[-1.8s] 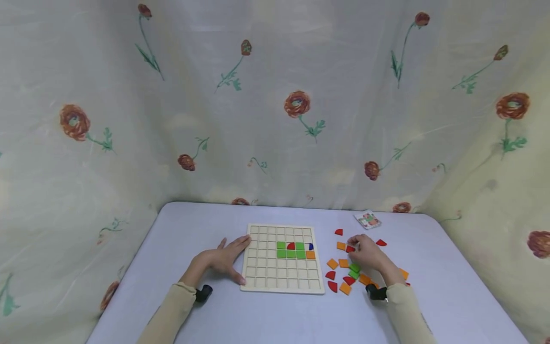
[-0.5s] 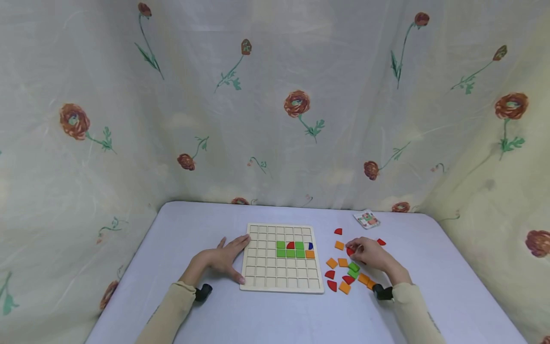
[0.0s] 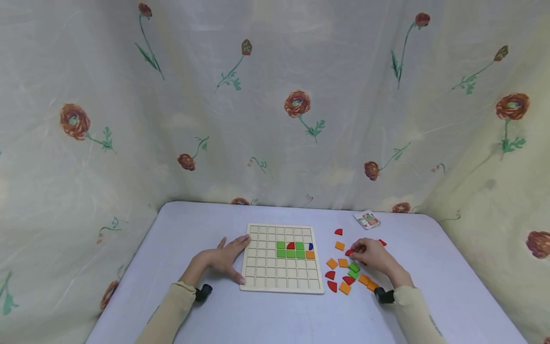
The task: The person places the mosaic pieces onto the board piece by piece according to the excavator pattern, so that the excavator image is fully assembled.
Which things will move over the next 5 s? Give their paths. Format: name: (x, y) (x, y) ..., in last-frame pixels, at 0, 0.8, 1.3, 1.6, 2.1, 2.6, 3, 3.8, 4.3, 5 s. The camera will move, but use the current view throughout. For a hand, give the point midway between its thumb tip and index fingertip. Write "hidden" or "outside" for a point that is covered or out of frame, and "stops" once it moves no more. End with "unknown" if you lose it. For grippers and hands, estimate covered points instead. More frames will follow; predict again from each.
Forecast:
red quarter-circle tile: (350, 253) (291, 260) (281, 262) stops
orange square tile: (339, 246) (339, 246) (339, 246) (339, 246) (339, 246) (339, 246) (338, 245) (300, 263) (291, 263) (291, 263)
right hand: (350, 248) (296, 255) (286, 257) (285, 258) (302, 246) (339, 239) (339, 242) (304, 258) (296, 258) (321, 255)

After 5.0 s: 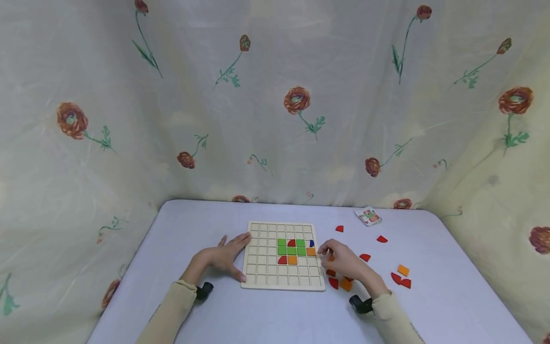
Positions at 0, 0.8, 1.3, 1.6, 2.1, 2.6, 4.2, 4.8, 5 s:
orange square tile: (344, 260) (343, 261) (307, 260) stops
right hand: (322, 253) (342, 256) (309, 255) (304, 255) (303, 256) (304, 255) (341, 226) (339, 233) (340, 235)

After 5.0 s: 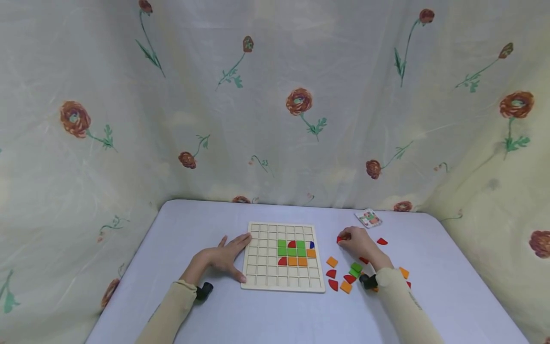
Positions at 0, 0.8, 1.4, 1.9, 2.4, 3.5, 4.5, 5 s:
red quarter-circle tile: (340, 240) (314, 262) stops
red quarter-circle tile: (364, 260) (364, 260) (364, 260) (365, 259) (365, 259) (363, 259) (315, 271) (316, 271)
right hand: (340, 237) (316, 257) (314, 257) (336, 249) (366, 254) (361, 255) (316, 267) (316, 265)

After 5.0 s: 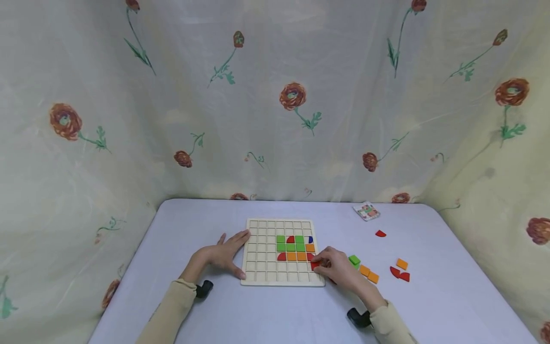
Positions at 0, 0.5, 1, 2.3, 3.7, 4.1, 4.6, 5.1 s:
orange square tile: (402, 264) (402, 264) (402, 264) (397, 261) (303, 267) stops
right hand: (315, 260) (315, 260) (328, 250) (395, 258) (307, 261) (307, 261) (345, 261) (372, 272)

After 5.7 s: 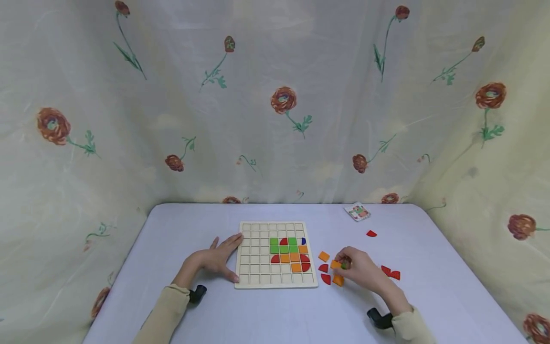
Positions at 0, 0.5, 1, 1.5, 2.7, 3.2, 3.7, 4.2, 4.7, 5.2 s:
orange square tile: (336, 265) (288, 271) stops
red quarter-circle tile: (386, 270) (386, 270) (386, 270) (386, 270) (386, 269) (359, 265) (301, 266) (276, 268) stops
right hand: (335, 260) (292, 266) (289, 262) (291, 262) (383, 265) (359, 260) (304, 261) (280, 263) (279, 261) (287, 258)

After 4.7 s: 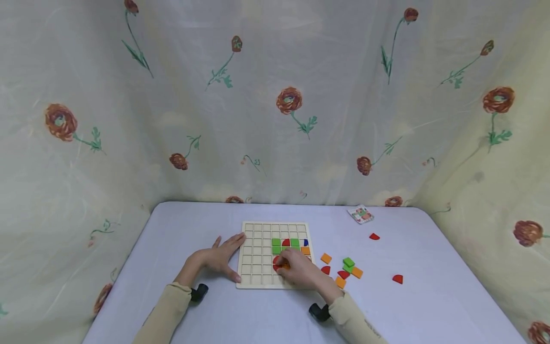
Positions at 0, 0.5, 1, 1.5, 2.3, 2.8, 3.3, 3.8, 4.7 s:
red quarter-circle tile: (398, 279) (398, 279) (398, 279) (398, 279) (372, 264) (312, 241) (280, 235) stops
right hand: (281, 262) (289, 259) (352, 262) (395, 271) (373, 260) (315, 237) (286, 231) (281, 231) (291, 226)

